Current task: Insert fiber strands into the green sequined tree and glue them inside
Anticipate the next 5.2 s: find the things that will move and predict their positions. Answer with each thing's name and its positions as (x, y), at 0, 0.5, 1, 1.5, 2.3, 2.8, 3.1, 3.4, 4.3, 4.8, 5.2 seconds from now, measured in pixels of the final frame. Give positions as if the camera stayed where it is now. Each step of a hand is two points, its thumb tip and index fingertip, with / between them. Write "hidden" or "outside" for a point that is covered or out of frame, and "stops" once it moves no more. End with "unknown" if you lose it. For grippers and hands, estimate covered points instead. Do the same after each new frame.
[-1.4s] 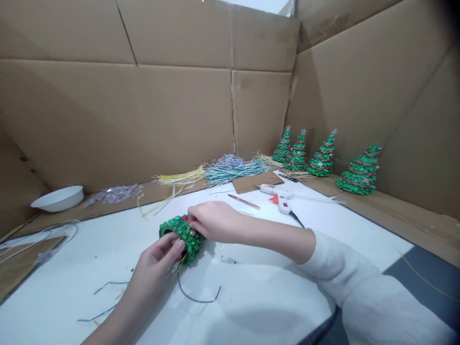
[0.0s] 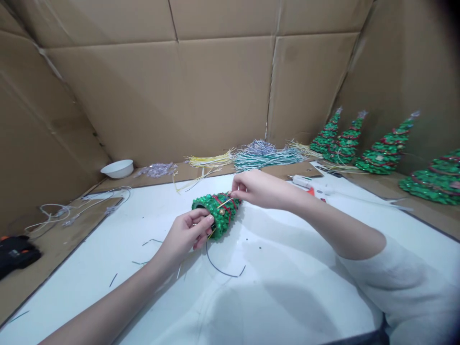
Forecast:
yellow and white fiber strands: (224, 203) (221, 206) (219, 206) (215, 207) (205, 222) (198, 219) (191, 223) (191, 215) (207, 175) (209, 179) (205, 174)
left hand: (216, 216)/(213, 223) (213, 214)/(209, 230) (212, 216)/(210, 224) (207, 219)/(205, 225) (206, 220)/(207, 227) (188, 222)/(195, 222) (182, 227)/(176, 238) (180, 212)/(175, 226) (208, 195)/(213, 194) (215, 201)/(224, 196) (209, 197)/(215, 198)
right hand: (230, 197)/(233, 201) (232, 200)/(231, 206) (226, 203)/(225, 206) (226, 204)/(224, 207) (221, 210)/(217, 214) (219, 205)/(221, 210) (220, 205)/(216, 199) (222, 206)/(219, 203) (217, 211)/(220, 198) (216, 204)/(223, 186) (211, 203)/(213, 206)

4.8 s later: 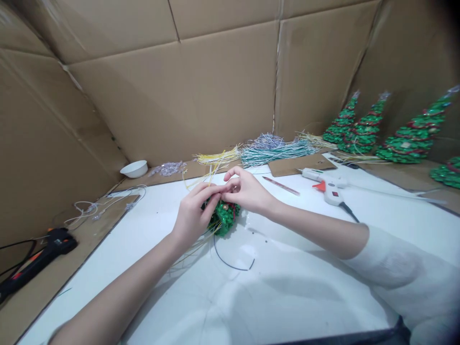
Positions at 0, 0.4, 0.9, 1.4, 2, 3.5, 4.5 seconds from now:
yellow and white fiber strands: (213, 174) (210, 170) (187, 174) (187, 171) (186, 187) (164, 250) (159, 248)
left hand: (219, 195)/(228, 190) (214, 192)/(220, 193) (216, 192)/(221, 192) (218, 191)/(219, 192) (217, 196)/(220, 193) (206, 224)/(212, 216) (208, 216)/(213, 212)
right hand: (221, 199)/(227, 181) (216, 198)/(218, 201) (216, 197)/(218, 201) (220, 196)/(220, 201) (222, 197)/(221, 201) (226, 202)/(226, 207) (224, 201)/(223, 207)

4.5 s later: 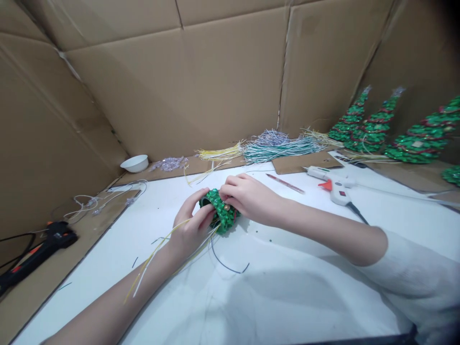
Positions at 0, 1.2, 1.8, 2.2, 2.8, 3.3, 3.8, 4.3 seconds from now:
yellow and white fiber strands: (160, 245) (145, 228) (147, 224) (146, 223) (148, 220) (147, 220) (149, 218) (148, 215)
right hand: (227, 198)/(226, 204) (224, 197)/(224, 204) (224, 197)/(227, 205) (229, 196)/(225, 206) (222, 199)/(225, 198) (220, 201)/(216, 189) (221, 201)/(216, 194) (222, 202)/(215, 195)

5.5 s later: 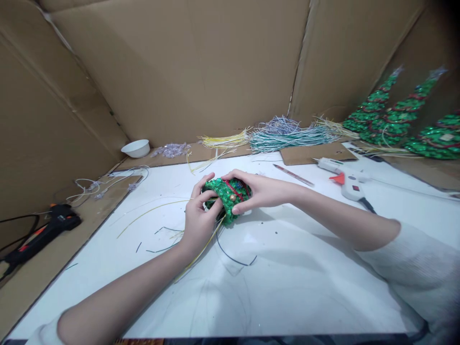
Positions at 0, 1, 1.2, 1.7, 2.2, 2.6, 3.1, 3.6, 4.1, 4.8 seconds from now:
green sequined tree: (228, 197) (227, 199) (227, 198) (222, 195) (230, 193) (238, 194) (245, 192) (249, 196) stops
yellow and white fiber strands: (154, 208) (143, 220) (144, 231) (182, 245) (194, 247) (203, 250) (258, 255) (264, 258) (266, 263) (291, 260)
left hand: (221, 198)/(225, 202) (214, 201)/(217, 204) (206, 211)/(207, 212) (213, 236)/(214, 239) (161, 210)/(178, 195) (231, 200)/(241, 193) (234, 188)/(232, 182) (236, 203)/(238, 193) (240, 203)/(238, 196) (237, 208)/(233, 204)
right hand: (232, 213)/(221, 184) (234, 214)/(223, 184) (237, 213)/(222, 184) (230, 221)/(223, 216) (228, 223)/(227, 227) (240, 224)/(238, 226) (255, 208)/(245, 204) (255, 219)/(243, 205) (255, 216)/(245, 211) (247, 209)/(240, 219)

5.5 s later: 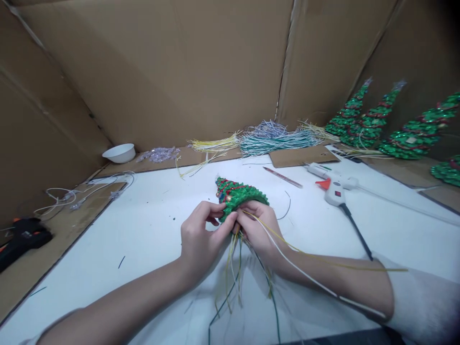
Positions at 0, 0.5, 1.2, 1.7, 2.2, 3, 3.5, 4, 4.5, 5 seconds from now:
yellow and white fiber strands: (295, 255) (300, 244) (300, 237) (301, 233) (302, 236) (296, 230) (293, 235) (292, 225) (289, 227) (287, 227)
left hand: (231, 214)/(224, 212) (231, 214)/(228, 213) (225, 203)/(228, 202) (224, 206)/(227, 203) (224, 205)/(227, 203) (228, 203)/(241, 184) (229, 202)/(240, 185) (228, 202)/(241, 184) (228, 205)/(236, 185) (226, 202)/(236, 186)

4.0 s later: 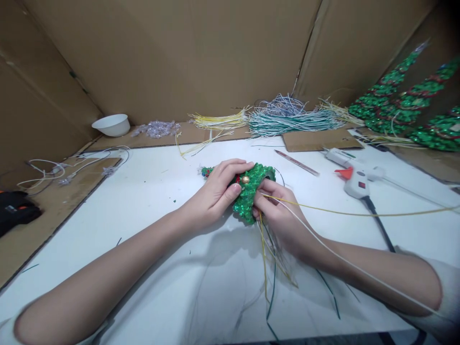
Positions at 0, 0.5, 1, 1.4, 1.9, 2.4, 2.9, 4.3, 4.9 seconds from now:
yellow and white fiber strands: (322, 220) (318, 223) (316, 223) (316, 223) (318, 224) (317, 223) (317, 218) (321, 211) (326, 211)
left hand: (240, 187)/(256, 167) (240, 191)/(251, 167) (238, 188)/(249, 169) (236, 188)/(249, 169) (239, 187)/(250, 169) (234, 187)/(249, 169) (236, 195)/(250, 169) (240, 203)/(249, 170) (242, 203)/(251, 171)
right hand: (246, 191)/(250, 199) (244, 193)/(247, 199) (244, 194)/(251, 200) (244, 194)/(244, 196) (244, 196)/(246, 196) (244, 196)/(246, 197) (243, 196)/(240, 196) (243, 197)/(237, 197) (243, 196)/(236, 188)

